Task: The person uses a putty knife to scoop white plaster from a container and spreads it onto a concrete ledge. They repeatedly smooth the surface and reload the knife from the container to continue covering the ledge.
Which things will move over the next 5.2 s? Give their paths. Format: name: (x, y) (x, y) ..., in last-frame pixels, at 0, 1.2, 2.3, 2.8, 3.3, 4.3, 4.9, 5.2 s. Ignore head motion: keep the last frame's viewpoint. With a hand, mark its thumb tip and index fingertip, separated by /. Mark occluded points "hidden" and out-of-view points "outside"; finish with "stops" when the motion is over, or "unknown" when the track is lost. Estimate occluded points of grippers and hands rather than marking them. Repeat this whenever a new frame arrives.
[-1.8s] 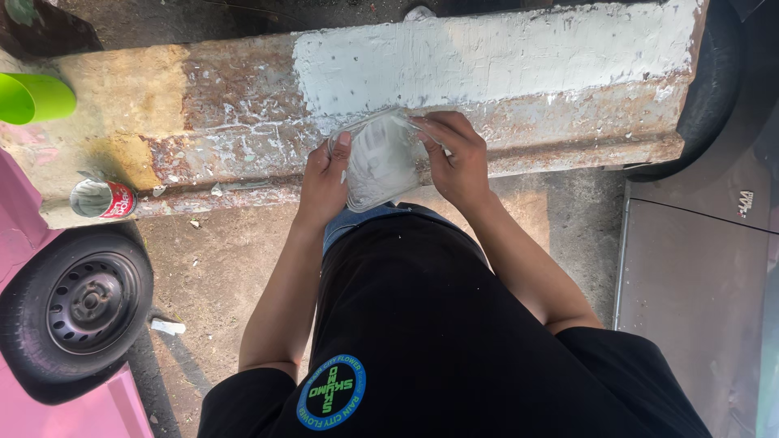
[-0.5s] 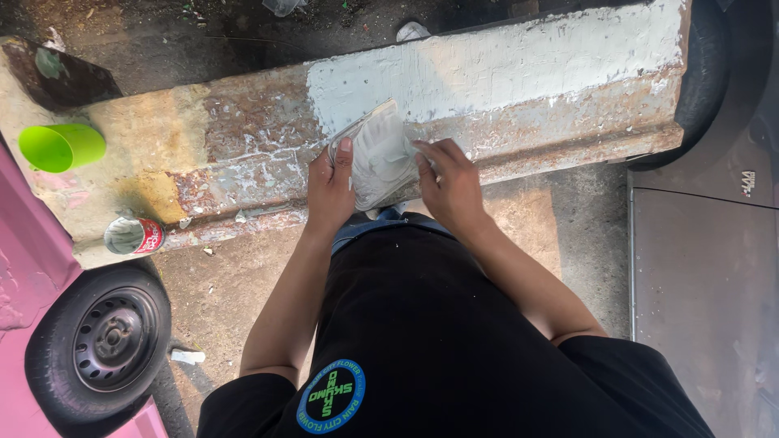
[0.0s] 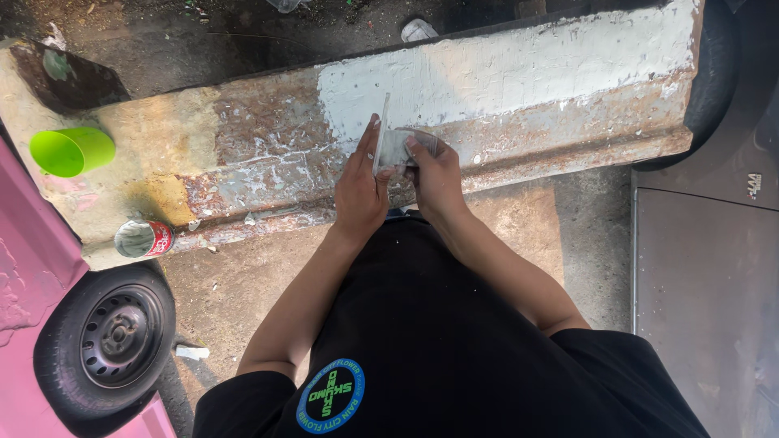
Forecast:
clear square plastic tray with plaster: (381, 135) (359, 156) (370, 161) (353, 148) (366, 151) (360, 175) (354, 160) (357, 162)
small flat putty knife: (408, 145) (419, 158) (411, 154) (412, 143) (428, 145) (413, 143) (395, 163) (392, 167)
left hand: (393, 164)/(378, 125) (298, 138)/(331, 127) (322, 137)/(349, 130) (303, 134)/(328, 127) (336, 156)/(353, 144) (344, 180)/(352, 165) (321, 166)/(339, 151) (329, 168)/(346, 160)
right hand: (410, 139)/(401, 136) (426, 153)/(418, 154) (416, 170)/(407, 157) (424, 150)/(417, 131) (433, 146)/(426, 146) (422, 147)/(422, 148) (410, 177)/(382, 151) (399, 175)/(381, 153)

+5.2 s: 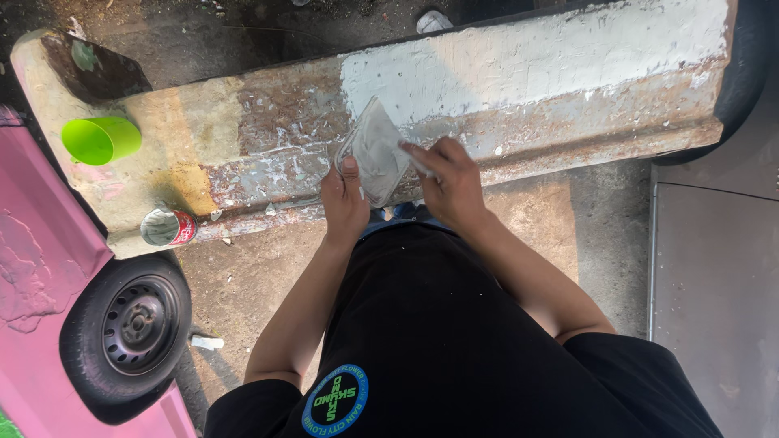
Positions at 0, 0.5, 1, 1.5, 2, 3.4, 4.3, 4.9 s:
clear square plastic tray with plaster: (376, 153) (393, 153) (427, 133) (477, 145) (498, 131) (493, 92) (504, 94) (512, 94)
small flat putty knife: (411, 158) (462, 153) (522, 152) (593, 91) (585, 83) (588, 98) (566, 118) (576, 105)
left hand: (349, 159)/(365, 151) (351, 144)/(368, 145) (384, 130)/(391, 123) (441, 125)/(445, 129) (470, 110)/(467, 117) (455, 80)/(466, 74) (471, 102)/(457, 98) (481, 89)/(464, 94)
right hand: (418, 167)/(401, 145) (477, 155)/(473, 160) (534, 150)/(524, 151) (603, 104)/(589, 87) (595, 103)/(582, 81) (591, 117)/(584, 89) (566, 130)/(553, 114) (584, 113)/(571, 95)

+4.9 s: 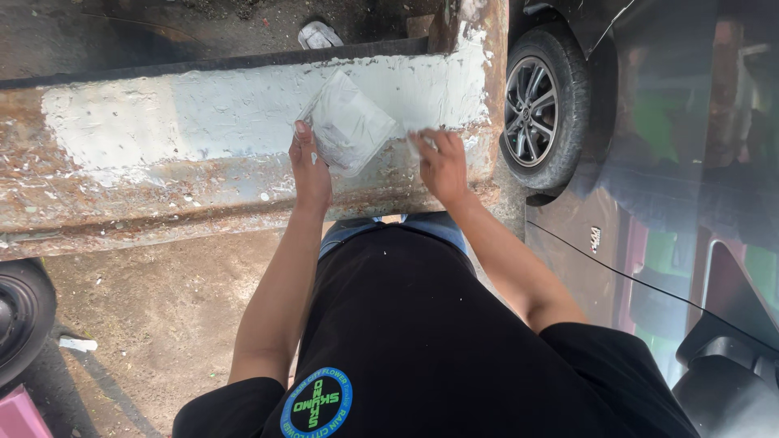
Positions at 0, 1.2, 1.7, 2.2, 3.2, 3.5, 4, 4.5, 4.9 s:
clear square plastic tray with plaster: (348, 124) (357, 132) (376, 150) (377, 145) (381, 162) (378, 169) (373, 165) (364, 166) (342, 172)
small flat putty knife: (417, 141) (422, 132) (433, 123) (441, 122) (426, 136) (424, 121) (422, 155) (418, 167) (439, 149)
left hand: (296, 120)/(306, 118) (324, 128)/(338, 120) (334, 123)/(356, 127) (342, 128)/(357, 127) (369, 142)/(372, 139) (357, 143)/(363, 141) (347, 132)/(357, 147) (340, 133)/(348, 147) (320, 141)/(326, 156)
right hand: (429, 150)/(410, 131) (429, 130)/(425, 125) (442, 128)/(435, 118) (451, 124)/(446, 114) (434, 128)/(420, 129) (435, 112)/(421, 113) (439, 166)/(413, 147) (429, 174)/(422, 163) (447, 154)/(442, 143)

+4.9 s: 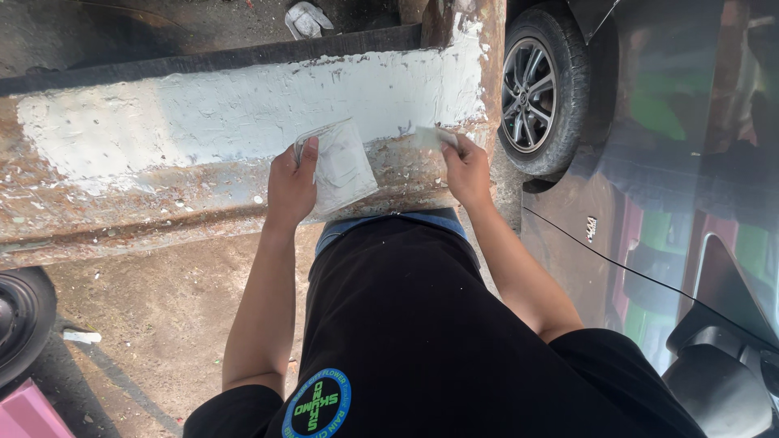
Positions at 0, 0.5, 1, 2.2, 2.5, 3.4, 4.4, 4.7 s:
clear square plastic tray with plaster: (336, 168) (332, 168) (333, 162) (334, 140) (344, 143) (353, 131) (370, 120) (372, 107)
small flat putty knife: (435, 139) (423, 149) (413, 137) (397, 134) (404, 140) (429, 150) (430, 142) (467, 114)
left hand: (312, 138)/(319, 151) (306, 138)/(316, 152) (306, 132)/(317, 151) (291, 123)/(312, 125) (301, 131)/(321, 126) (305, 118)/(327, 111) (325, 105)/(345, 101) (334, 109)/(350, 97)
right hand: (443, 145)/(438, 132) (433, 169)/(418, 149) (422, 157)/(407, 134) (404, 137)/(385, 120) (407, 152)/(394, 133) (439, 158)/(417, 149) (431, 144)/(416, 138) (467, 126)/(463, 110)

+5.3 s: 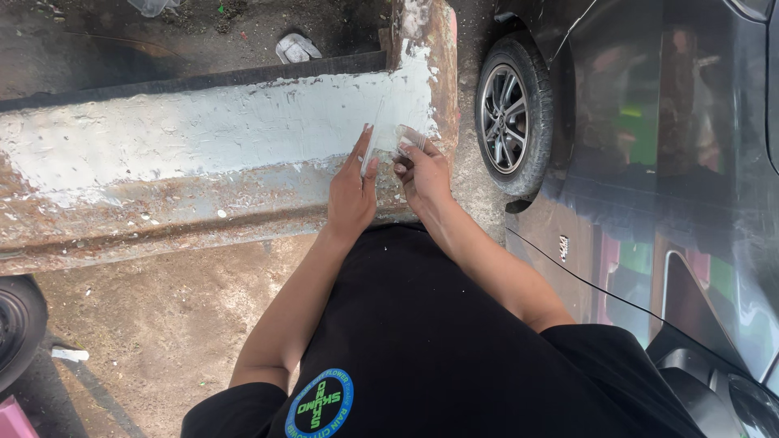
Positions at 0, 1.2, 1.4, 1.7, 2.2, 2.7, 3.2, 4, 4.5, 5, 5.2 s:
clear square plastic tray with plaster: (376, 131) (325, 130) (328, 129) (334, 134) (336, 134) (334, 136) (334, 133) (352, 120) (345, 131) (350, 144) (335, 149)
small flat putty knife: (408, 139) (410, 141) (415, 180) (426, 92) (423, 125) (417, 160) (404, 169) (402, 142) (376, 150) (394, 126) (436, 92)
left hand: (373, 160)/(368, 127) (310, 145)/(316, 133) (310, 141)/(317, 129) (313, 145)/(320, 132) (315, 145)/(326, 136) (310, 147)/(322, 134) (306, 145)/(322, 133) (327, 145)/(343, 125) (357, 177)/(334, 132) (359, 182)/(343, 146) (315, 172)/(329, 157)
right hand: (405, 146)/(404, 133) (421, 140)/(396, 131) (425, 183)/(405, 173) (432, 99)/(413, 85) (432, 132)/(410, 114) (425, 164)/(405, 149) (413, 171)/(395, 158) (404, 144)/(400, 134) (381, 155)/(380, 149) (386, 127)/(386, 122) (433, 99)/(432, 98)

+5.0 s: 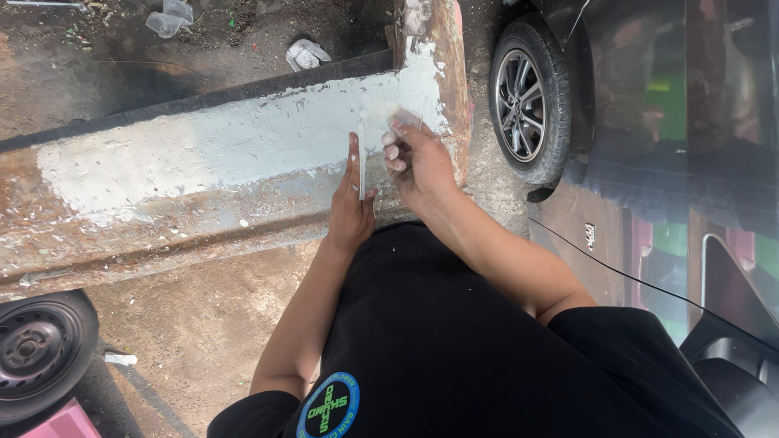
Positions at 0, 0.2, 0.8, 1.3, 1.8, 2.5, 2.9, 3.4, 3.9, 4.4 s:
clear square plastic tray with plaster: (363, 146) (349, 151) (311, 139) (304, 138) (314, 140) (325, 143) (318, 143) (318, 133) (307, 132) (309, 135)
small flat putty knife: (405, 124) (446, 85) (468, 117) (474, 109) (443, 167) (456, 143) (428, 173) (432, 167) (415, 164) (406, 154)
left hand: (374, 183)/(356, 148) (331, 176)/(344, 159) (290, 176)/(300, 152) (278, 173)/(287, 148) (284, 174)/(293, 149) (295, 176)/(303, 149) (286, 179)/(298, 149) (284, 168)/(294, 141) (269, 164)/(282, 136) (270, 165)/(287, 139)
right hand: (397, 125)/(397, 121) (443, 93)/(442, 92) (468, 121)/(462, 122) (472, 108)/(471, 111) (461, 169)/(439, 160) (468, 151)/(444, 134) (441, 178)/(420, 168) (445, 173)/(421, 162) (429, 168)/(404, 155) (419, 155)/(395, 140)

